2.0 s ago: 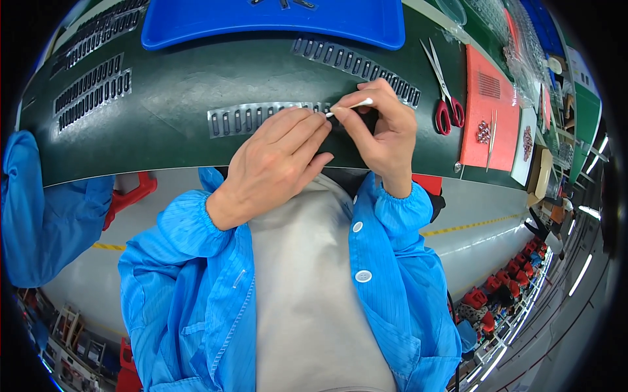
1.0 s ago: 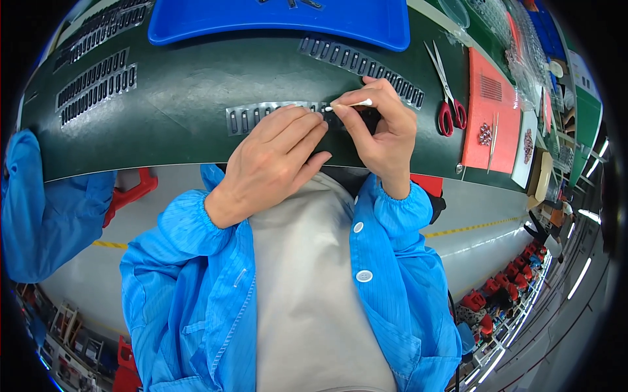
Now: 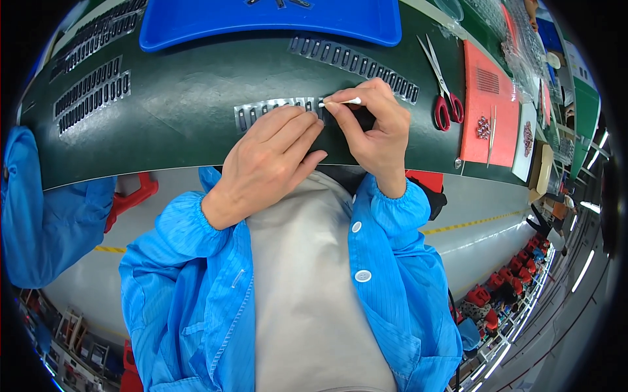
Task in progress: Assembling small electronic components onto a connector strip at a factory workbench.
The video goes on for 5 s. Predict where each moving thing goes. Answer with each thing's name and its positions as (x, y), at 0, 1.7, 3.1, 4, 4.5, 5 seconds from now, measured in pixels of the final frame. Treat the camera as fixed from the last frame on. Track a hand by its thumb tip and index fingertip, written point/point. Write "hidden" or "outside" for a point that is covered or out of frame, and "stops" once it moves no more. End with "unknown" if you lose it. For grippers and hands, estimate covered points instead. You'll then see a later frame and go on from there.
white cotton swab: (339, 102) (335, 107) (326, 107) (314, 107) (309, 107) (301, 108)
clear strip of black components: (308, 106) hidden hidden hidden (335, 118) (334, 118)
right hand: (334, 103)/(335, 97) (326, 109)/(327, 102) (317, 110)/(316, 103) (308, 111)/(307, 104) (300, 111)/(301, 102) (294, 112)/(293, 105)

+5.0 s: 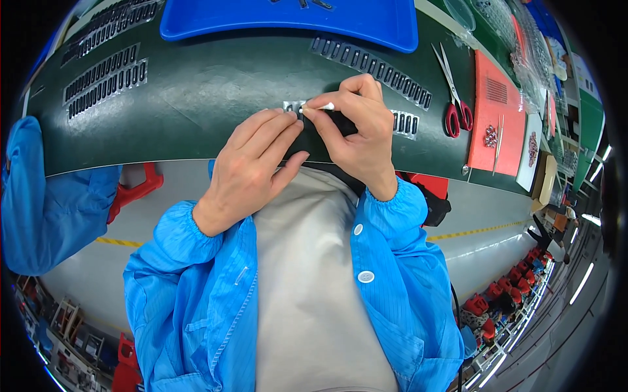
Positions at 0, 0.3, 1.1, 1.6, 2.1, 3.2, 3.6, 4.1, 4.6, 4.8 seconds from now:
white cotton swab: (318, 108) (325, 106) (354, 105) (387, 91) (379, 90) (386, 112) (381, 120) (373, 122) (384, 116) (394, 113)
clear strip of black components: (347, 120) (349, 118) (339, 112) (378, 82) stops
clear strip of black components: (106, 89) (106, 89) (106, 89) (106, 89) (120, 102) (281, 109) stops
clear strip of black components: (101, 72) (101, 72) (101, 72) (92, 76) (135, 74) (221, 72) stops
left hand: (296, 155)/(297, 125) (295, 157)/(294, 128) (294, 157)/(292, 124) (142, 84)/(119, 63) (203, 97)/(175, 60) (315, 163)/(322, 125) (323, 167)/(336, 130) (334, 172)/(353, 131) (330, 171)/(343, 127) (335, 167)/(352, 130)
right hand: (310, 112)/(311, 104) (311, 111)/(312, 102) (340, 107)/(346, 100) (378, 89)/(383, 83) (371, 91)/(375, 85) (373, 112)/(378, 103) (371, 123)/(374, 114) (365, 123)/(365, 117) (373, 119)/(376, 109) (383, 115)/(387, 107)

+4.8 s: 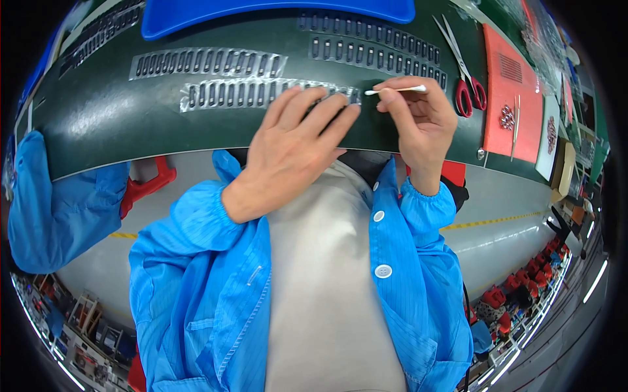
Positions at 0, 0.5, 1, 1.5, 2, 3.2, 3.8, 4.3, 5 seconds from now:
white cotton swab: (395, 90) (411, 81) (467, 113) (405, 120) (433, 115) (373, 116) (381, 111) (382, 110) (401, 103)
clear strip of black components: (271, 95) (343, 155) (329, 127) (320, 110) (295, 113) (279, 110) (293, 107) (301, 105) (308, 104)
left hand: (336, 152)/(350, 110) (356, 151)/(372, 129) (347, 130)/(386, 128) (228, 120)/(235, 107) (221, 141)/(220, 119) (339, 163)/(350, 130) stops
right hand: (383, 93)/(386, 83) (412, 80)/(399, 66) (471, 116)/(457, 110) (398, 116)/(394, 115) (428, 111)/(425, 110) (369, 118)/(365, 110) (370, 111)/(371, 105) (374, 111)/(374, 103) (381, 103)/(386, 95)

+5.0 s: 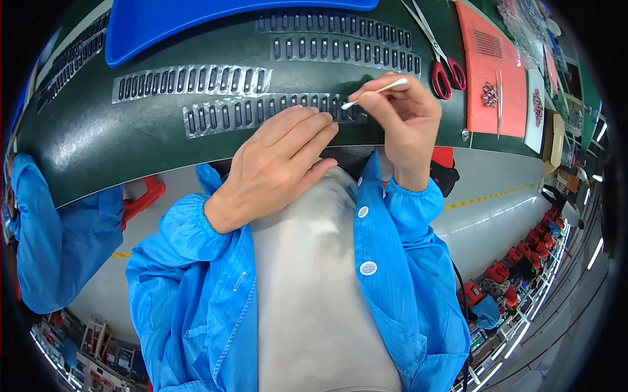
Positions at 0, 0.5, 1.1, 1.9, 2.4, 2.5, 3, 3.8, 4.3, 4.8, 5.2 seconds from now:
white cotton swab: (374, 93) (352, 97) (361, 99) (349, 102) (351, 103) (350, 102) (340, 100) (331, 99) (348, 95) (344, 96) (331, 96)
clear strip of black components: (275, 109) (273, 108) (282, 111) (282, 109) (283, 111) (285, 108) (286, 106) (288, 106) (308, 104) stops
left hand: (321, 162)/(327, 127) (315, 157)/(319, 121) (322, 163)/(329, 127) (313, 164)/(315, 123) (317, 164)/(320, 124) (315, 166)/(317, 127) (312, 161)/(314, 125) (311, 161)/(316, 122) (315, 163)/(323, 124) (313, 161)/(322, 123) (308, 160)/(311, 122)
right hand: (353, 96)/(357, 87) (342, 99)/(343, 90) (343, 102)/(343, 94) (338, 102)/(339, 94) (338, 106)/(338, 98) (339, 102)/(340, 93) (327, 103)/(329, 94) (320, 100)/(320, 93) (333, 97)/(336, 88) (332, 99)/(334, 92) (321, 99)/(323, 91)

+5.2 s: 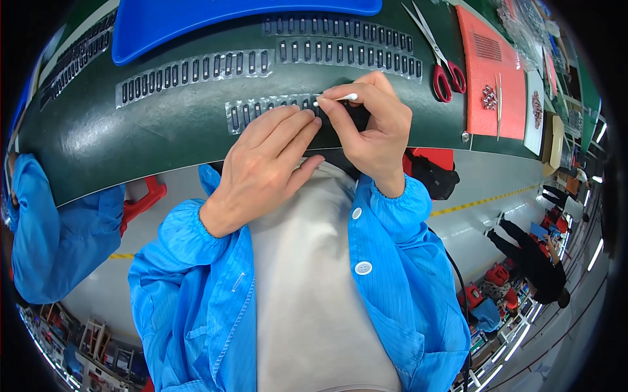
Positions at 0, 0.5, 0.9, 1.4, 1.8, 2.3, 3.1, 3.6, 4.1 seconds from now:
white cotton swab: (336, 99) (336, 98) (326, 97) (322, 98) (316, 99) (305, 98) (293, 100) (281, 99) (279, 98)
right hand: (326, 101)/(329, 94) (325, 103)/(327, 95) (315, 100)/(316, 92) (310, 101)/(311, 93) (304, 102)/(304, 94) (295, 102)/(294, 95) (283, 105)/(282, 97) (271, 104)/(269, 96) (271, 105)/(267, 97)

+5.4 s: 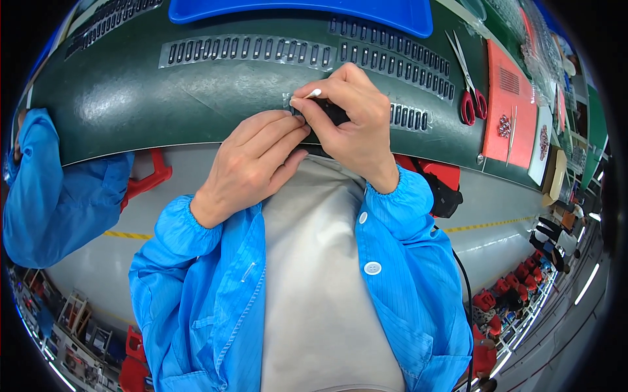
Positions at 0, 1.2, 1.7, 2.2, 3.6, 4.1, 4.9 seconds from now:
white cotton swab: (307, 96) (407, 101) (469, 101) (466, 41) hidden hidden (426, 67)
clear strip of black components: (348, 113) (347, 117) (389, 69) (378, 46) stops
clear strip of black components: (246, 49) (246, 49) (246, 49) (244, 53) (259, 81) (264, 82) (322, 127)
left hand: (296, 153)/(304, 129) (303, 131)/(308, 106) (342, 50)/(338, 30) (308, 58)/(309, 28) (326, 115)/(318, 90) (317, 129)/(318, 92) (333, 157)/(367, 142)
right hand: (299, 101)/(300, 95) (381, 118)/(399, 85) (435, 95)/(448, 80) (451, 36)/(449, 26) unknown

